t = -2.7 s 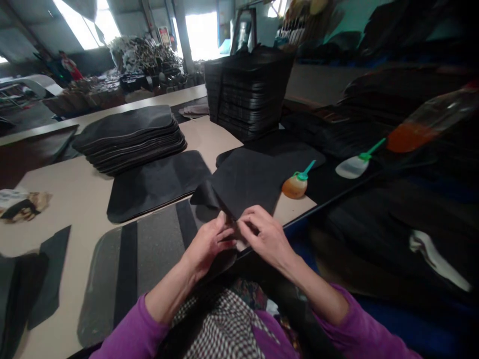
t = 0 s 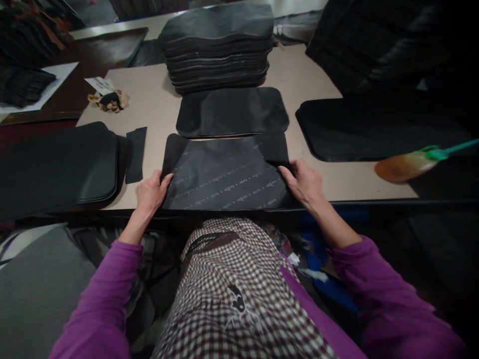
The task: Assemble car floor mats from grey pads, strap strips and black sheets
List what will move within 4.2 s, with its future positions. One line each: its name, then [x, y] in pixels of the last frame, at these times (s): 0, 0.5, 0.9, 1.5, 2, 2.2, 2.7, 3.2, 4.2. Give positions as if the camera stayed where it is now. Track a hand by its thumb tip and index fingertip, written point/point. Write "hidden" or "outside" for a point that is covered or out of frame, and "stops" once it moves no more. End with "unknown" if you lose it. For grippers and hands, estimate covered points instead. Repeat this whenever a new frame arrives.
left hand: [171, 176]/[160, 176] [172, 178]/[160, 177] [169, 176]/[158, 176] [166, 176]/[155, 177] [168, 176]/[158, 177] [169, 172]/[163, 175] [170, 176]/[165, 178] [166, 177]/[159, 169] [185, 159]/[182, 144]
right hand: [281, 167]/[285, 166] [287, 174]/[290, 163] [287, 177]/[289, 166] [285, 178]/[288, 168] [285, 177]/[294, 159] [282, 183]/[275, 177] [280, 187]/[270, 178] [282, 186]/[273, 176] [263, 155]/[267, 140]

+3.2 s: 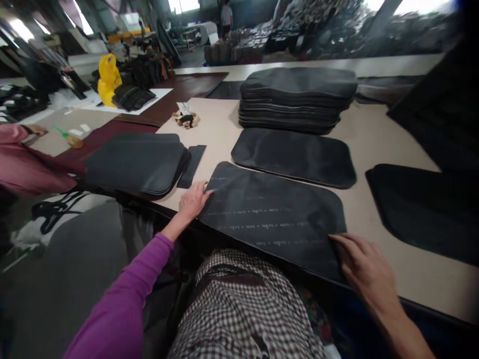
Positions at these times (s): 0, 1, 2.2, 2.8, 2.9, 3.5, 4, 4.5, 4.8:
left hand: [211, 192]/[207, 183] [231, 182]/[233, 168] [232, 179]/[231, 168] [228, 220]/[231, 200] [227, 219]/[230, 199] [245, 243]/[258, 239] [246, 244]/[259, 243] [225, 204]/[231, 194] [252, 197]/[253, 179]
right hand: [337, 250]/[326, 234] [319, 206]/[327, 192] [324, 213]/[343, 205] [306, 258]/[319, 233] [307, 259]/[320, 233] [305, 268]/[294, 255] [306, 271]/[293, 258] [336, 238]/[336, 219] [305, 205]/[310, 190]

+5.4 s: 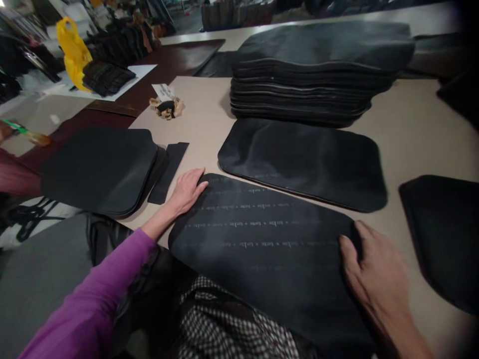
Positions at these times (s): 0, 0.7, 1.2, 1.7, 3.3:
black sheet with printed lettering: [269, 249] [262, 260] [261, 288] [294, 337] [59, 184]
left hand: [206, 184]/[205, 170] [212, 188]/[207, 174] [211, 183]/[204, 175] [188, 221]/[184, 213] [139, 171]/[139, 171]

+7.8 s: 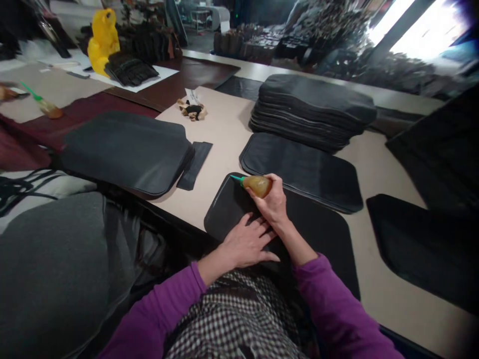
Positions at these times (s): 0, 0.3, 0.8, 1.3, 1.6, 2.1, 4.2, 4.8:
amber glue bottle with green nozzle: [257, 185] [282, 190] [389, 243] [423, 276] [464, 342] outside hidden hidden
left hand: [282, 260]/[279, 231] [280, 258]/[280, 230] [277, 256]/[282, 232] [274, 254]/[281, 232] [274, 254]/[281, 231] [272, 249]/[278, 229] [181, 194]/[180, 183] [115, 260]/[102, 253]
right hand: [249, 189]/[265, 177] [273, 194]/[290, 183] [368, 237]/[406, 237] [400, 268]/[444, 274] [442, 332]/outside outside unknown

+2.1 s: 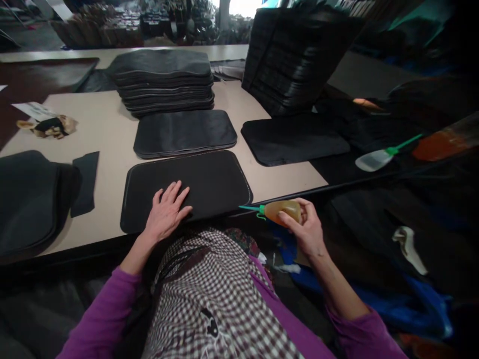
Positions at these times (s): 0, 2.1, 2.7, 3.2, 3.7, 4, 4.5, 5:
left hand: [189, 206]/[189, 189] [65, 222]/[62, 212] [44, 344]/[15, 356] outside outside outside outside outside

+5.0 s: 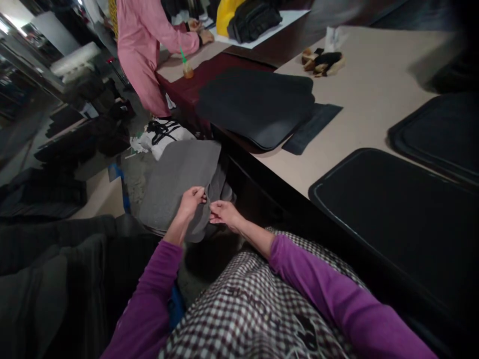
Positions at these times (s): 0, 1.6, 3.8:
plain grey foam pad: [178, 184] [101, 140] hidden
left hand: [207, 189]/[206, 192] outside [344, 193]/[322, 180]
right hand: [206, 206]/[210, 209] [218, 199]/[221, 173] unknown

